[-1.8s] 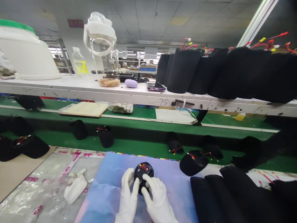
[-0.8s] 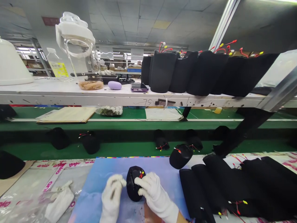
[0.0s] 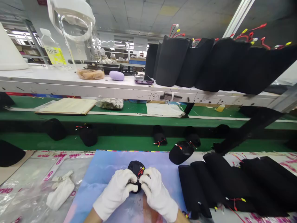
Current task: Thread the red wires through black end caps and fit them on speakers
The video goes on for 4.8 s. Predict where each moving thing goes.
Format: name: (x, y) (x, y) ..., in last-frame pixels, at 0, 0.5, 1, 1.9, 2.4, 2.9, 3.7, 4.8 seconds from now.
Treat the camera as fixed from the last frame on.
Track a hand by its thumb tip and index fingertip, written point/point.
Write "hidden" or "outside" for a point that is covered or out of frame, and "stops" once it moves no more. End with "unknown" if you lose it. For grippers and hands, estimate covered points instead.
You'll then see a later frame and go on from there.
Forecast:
black fabric speaker with red wires: (136, 175) (135, 178) (135, 179) (136, 178) (135, 176) (136, 175) (135, 176) (117, 129)
black fabric speaker with red wires: (159, 135) (159, 135) (159, 135) (159, 135) (159, 135) (159, 135) (159, 135) (148, 131)
left hand: (131, 184)/(135, 180) (122, 172)/(125, 169) (132, 162)/(130, 169) (129, 163)/(130, 165) (138, 190)/(130, 160) (130, 185)/(128, 182) (136, 187)/(124, 164) (123, 160)/(109, 150)
right hand: (144, 184)/(139, 184) (153, 172)/(149, 170) (132, 162)/(133, 161) (148, 163)/(147, 164) (142, 172)/(140, 166) (144, 182)/(142, 173) (142, 187)/(138, 183) (142, 136)/(148, 131)

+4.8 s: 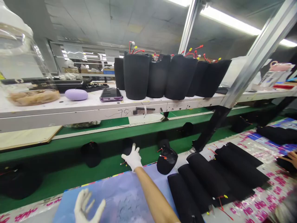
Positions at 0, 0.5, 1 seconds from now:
black fabric speaker with red wires: (128, 149) (152, 172) hidden
black fabric speaker with red wires: (183, 198) (183, 198) (180, 193)
left hand: (102, 196)/(82, 187) (122, 191)/(123, 184) unknown
right hand: (125, 153)/(132, 145) (146, 185)/(154, 157) (177, 211)/(180, 192)

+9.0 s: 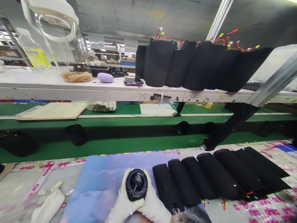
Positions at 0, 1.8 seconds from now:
right hand: (134, 188)/(134, 178) (141, 186)/(139, 167)

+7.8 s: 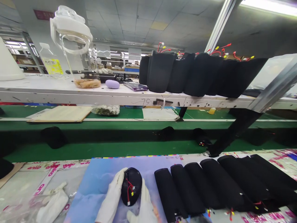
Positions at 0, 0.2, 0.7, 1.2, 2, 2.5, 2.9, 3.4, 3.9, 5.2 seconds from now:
left hand: (123, 171)/(125, 169) (123, 172)/(128, 170) (126, 173)/(128, 173) (130, 172)/(130, 171) (124, 175)/(129, 172) (120, 180)/(126, 172) (124, 179)/(130, 171) (107, 181)/(111, 173) (124, 199)/(129, 194) (133, 201)/(130, 171)
right hand: (133, 211)/(140, 178) (148, 176)/(142, 174) (129, 175)/(129, 175) (135, 168)/(134, 166) (129, 172)/(131, 170) (128, 184)/(130, 186) (133, 183)/(133, 184) (149, 182)/(144, 179) (134, 196)/(132, 192) (147, 186)/(141, 185)

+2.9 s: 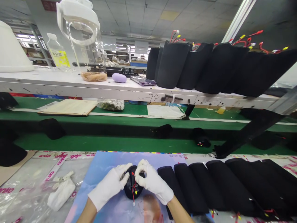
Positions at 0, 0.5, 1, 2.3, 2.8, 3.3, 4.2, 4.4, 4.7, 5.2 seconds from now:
black fabric speaker with red wires: (133, 183) (134, 181) (134, 179) (137, 181) (119, 132) (113, 131) stops
black fabric speaker with red wires: (172, 189) (172, 189) (172, 189) (172, 189) (169, 183) (141, 175) (140, 179) (140, 179) (141, 179) (142, 182)
left hand: (128, 173)/(134, 166) (112, 174)/(116, 167) (128, 192)/(133, 188) (136, 195)/(134, 166) (122, 128)/(116, 119) (140, 175)/(133, 158) (145, 191)/(132, 165) (143, 192)/(130, 162) (144, 187)/(138, 166) (143, 184)/(141, 164)
right hand: (137, 178)/(137, 179) (153, 179)/(149, 175) (138, 191)/(136, 186) (151, 182)/(145, 181) (164, 189)/(173, 176) (141, 190)/(150, 163) (133, 198)/(145, 165) (134, 198)/(148, 163) (140, 202)/(142, 164) (151, 169)/(143, 162)

